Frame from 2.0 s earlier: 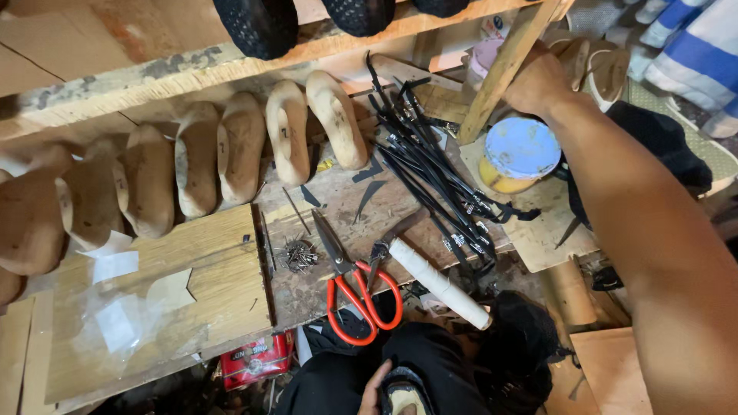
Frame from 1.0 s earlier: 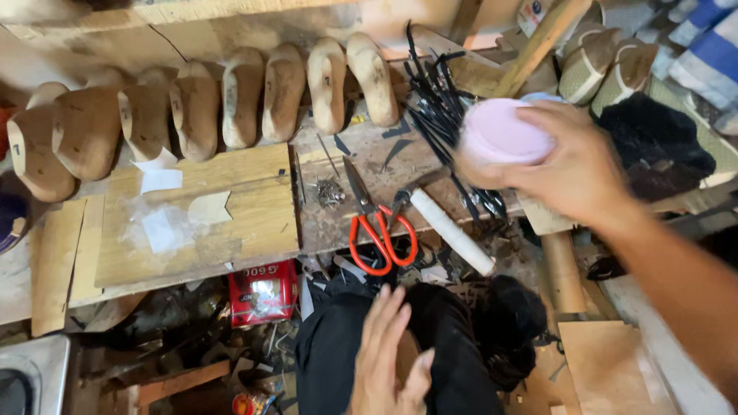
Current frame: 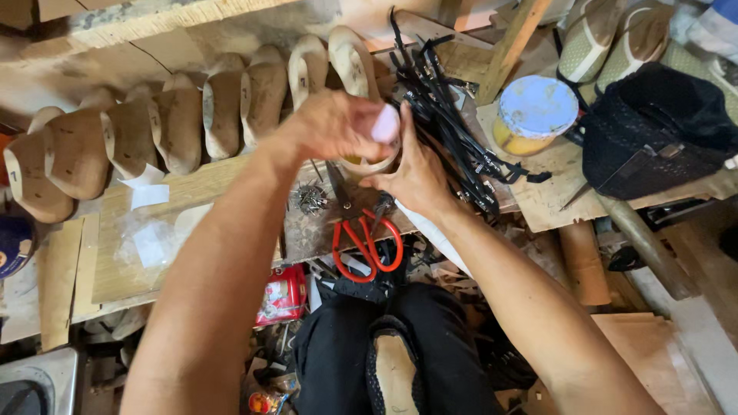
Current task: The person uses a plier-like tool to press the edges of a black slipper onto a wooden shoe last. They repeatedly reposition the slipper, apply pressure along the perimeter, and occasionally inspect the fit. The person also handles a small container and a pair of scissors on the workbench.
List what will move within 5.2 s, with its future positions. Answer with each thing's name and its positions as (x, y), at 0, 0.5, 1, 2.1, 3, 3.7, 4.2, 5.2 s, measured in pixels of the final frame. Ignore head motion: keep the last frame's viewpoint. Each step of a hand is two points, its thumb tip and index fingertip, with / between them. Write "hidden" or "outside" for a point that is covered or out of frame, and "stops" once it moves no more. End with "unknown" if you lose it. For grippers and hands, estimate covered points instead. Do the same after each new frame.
round pink lid: (385, 123) (350, 87) (354, 91) (361, 139) stops
black slipper on last with tan sole: (394, 373) (394, 373) (394, 373) (391, 404) (404, 413) outside stops
left hand: (396, 162)/(391, 107) (370, 91)/(367, 69) (370, 84)/(365, 71) (376, 314)/(375, 293) (362, 330)/(390, 326) (364, 354)/(403, 329) (365, 356)/(404, 328) (359, 350)/(401, 326)
right hand: (326, 177)/(395, 42) (329, 184)/(339, 119) (345, 178)/(358, 131) (462, 319)/(449, 306) outside/(422, 360) (397, 411)/(405, 356) (414, 390)/(407, 351) (419, 408)/(418, 364)

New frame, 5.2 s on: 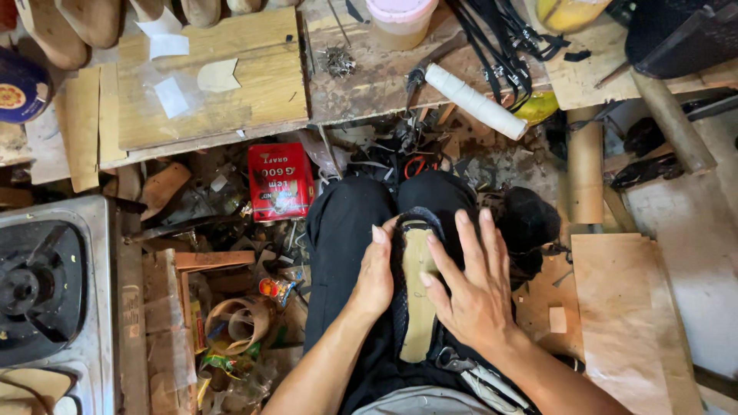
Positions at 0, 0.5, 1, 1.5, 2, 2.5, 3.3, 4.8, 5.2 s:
black slipper on last with tan sole: (417, 288) (417, 288) (420, 278) (184, 109) (143, 114) (391, 160) outside hidden hidden
left hand: (373, 227)/(412, 216) (375, 225)/(410, 213) (425, 255)/(405, 213) (195, 82)/(152, 30) (154, 80)/(99, 37) (386, 148)/(364, 94) (409, 213)/(410, 176) (339, 108)/(319, 77) (354, 117)/(332, 84)
right hand: (425, 278)/(429, 240) (433, 273)/(430, 242) (503, 271)/(514, 242) (523, 302)/(533, 284) (517, 331)/(525, 312) (449, 313)/(519, 253) (661, 280)/outside (426, 193)/(429, 191) (422, 175)/(428, 173)

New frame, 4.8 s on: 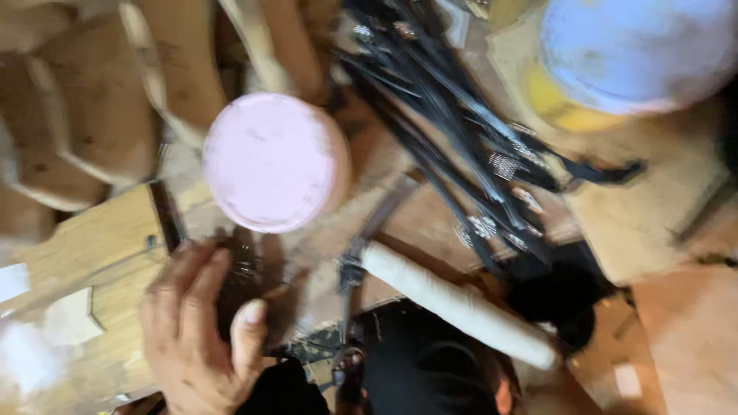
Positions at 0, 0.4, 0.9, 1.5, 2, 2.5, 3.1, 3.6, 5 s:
red-handled scissors: hidden hidden (514, 329) (612, 346) (522, 191) (595, 112) outside outside outside
left hand: (255, 295)/(217, 252) (283, 294)/(241, 253) (289, 259)/(254, 224) (289, 218)/(269, 193) (285, 221)/(268, 194) (285, 228)/(268, 203) (287, 227)/(272, 204) (295, 229)/(273, 198) (301, 230)/(278, 200)
right hand: (430, 247)/(435, 238) (419, 233)/(427, 224) (494, 311)/(499, 290) (576, 337)/(629, 308) (527, 213)/(559, 164) (563, 150)/(606, 116) (567, 106)/(614, 59) (524, 308)/(545, 272) (304, 192)/(273, 94)

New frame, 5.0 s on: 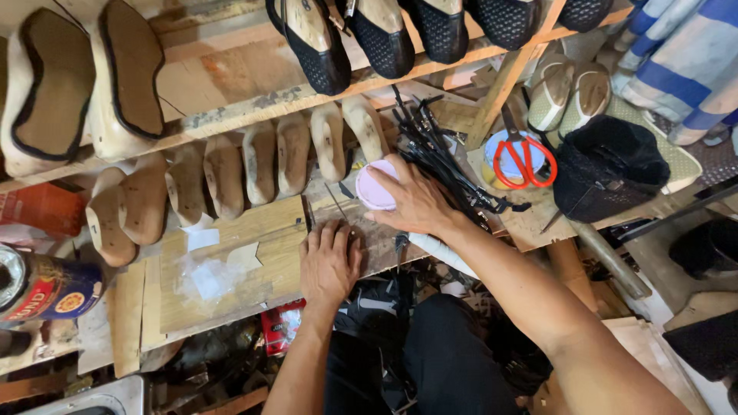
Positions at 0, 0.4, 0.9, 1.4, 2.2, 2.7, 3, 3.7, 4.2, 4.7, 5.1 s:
small translucent plastic glue tub: (381, 198) (377, 198) (399, 197) stops
round pink lid: (378, 184) (375, 183) (397, 178) stops
wooden shoe last with insole: (127, 78) (127, 78) (127, 78) (127, 78) (127, 78) (127, 78) (127, 78) (128, 73) (296, 256) (371, 348) (386, 361)
left hand: (358, 244)/(347, 225) (355, 239)/(343, 220) (356, 236)/(344, 221) (317, 243)/(342, 203) (288, 333)/(295, 263) outside/(440, 367) (301, 332)/(275, 282) (105, 73)/(70, 59) (254, 333)/(286, 297) (300, 367)/(306, 333) (335, 366)/(329, 350)
right hand: (369, 217)/(366, 167) (369, 218)/(366, 155) (395, 217)/(398, 162) (381, 339)/(377, 285) (380, 413)/(357, 326) (451, 374)/(417, 279) (430, 333)/(422, 302) (418, 398)/(412, 362) (396, 347)/(388, 308) (425, 344)/(415, 317) (431, 360)/(415, 341)

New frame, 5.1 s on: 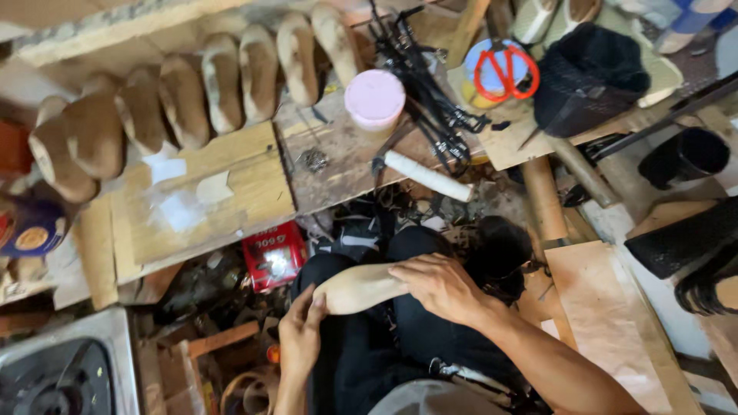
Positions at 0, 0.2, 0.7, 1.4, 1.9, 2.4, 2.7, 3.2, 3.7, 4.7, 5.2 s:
wooden shoe last with insole: (367, 286) (367, 280) (374, 278) (377, 276) (375, 274) (374, 278) (376, 280) (410, 286) stops
black mesh slipper upper: hidden hidden hidden (588, 61) (609, 43) outside outside outside outside (658, 55) (440, 199)
left hand: (319, 297)/(314, 285) (320, 291)/(313, 283) (317, 292)/(306, 283) (317, 289)/(305, 280) (318, 289)/(307, 281) (319, 287)/(307, 278) (320, 284)/(308, 275) (363, 260)/(350, 239) (578, 161)/(613, 98) (654, 103)/outside (450, 162)/(449, 106)
right hand: (411, 285)/(395, 268) (406, 284)/(389, 266) (584, 74)/(583, 63) (576, 75)/(565, 64) (601, 56)/(633, 25) (697, 1)/outside outside outside outside (721, 40)/outside (625, 30)/(625, 5)

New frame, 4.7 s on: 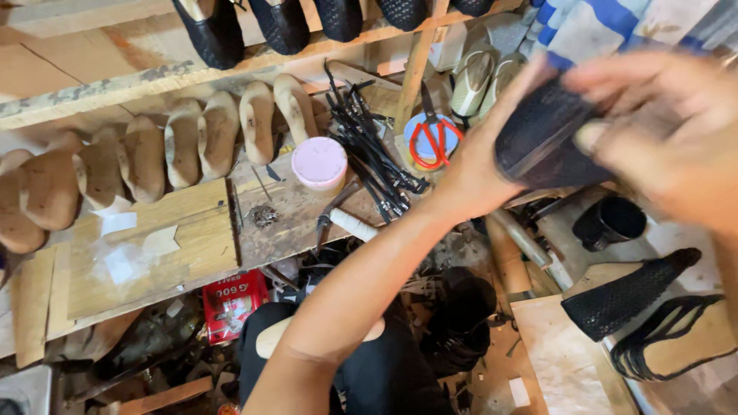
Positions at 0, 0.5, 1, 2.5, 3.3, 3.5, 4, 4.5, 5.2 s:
wooden shoe last with insole: (317, 334) (317, 334) (317, 334) (322, 332) (324, 333) (324, 333) (324, 333) (324, 333) (335, 326)
black mesh slipper upper: (551, 136) (368, 258) (338, 305) (300, 342) (311, 332) (313, 334) (317, 332) (297, 345) (302, 336)
left hand: (557, 175)/(521, 79) (377, 223)/(375, 173) (304, 302)/(275, 261) (273, 331)/(278, 330) (176, 303)/(169, 299) (155, 286)/(122, 274) (124, 281)/(126, 282) (281, 332)/(288, 333) (286, 339)/(263, 327)
right hand: (595, 128)/(591, 73) (543, 108)/(541, 88) (364, 337)/(350, 274) (384, 323)/(384, 297) (401, 315)/(400, 283) (410, 306)/(408, 282) (413, 310)/(410, 290) (360, 336)/(354, 304) (386, 327)/(384, 324)

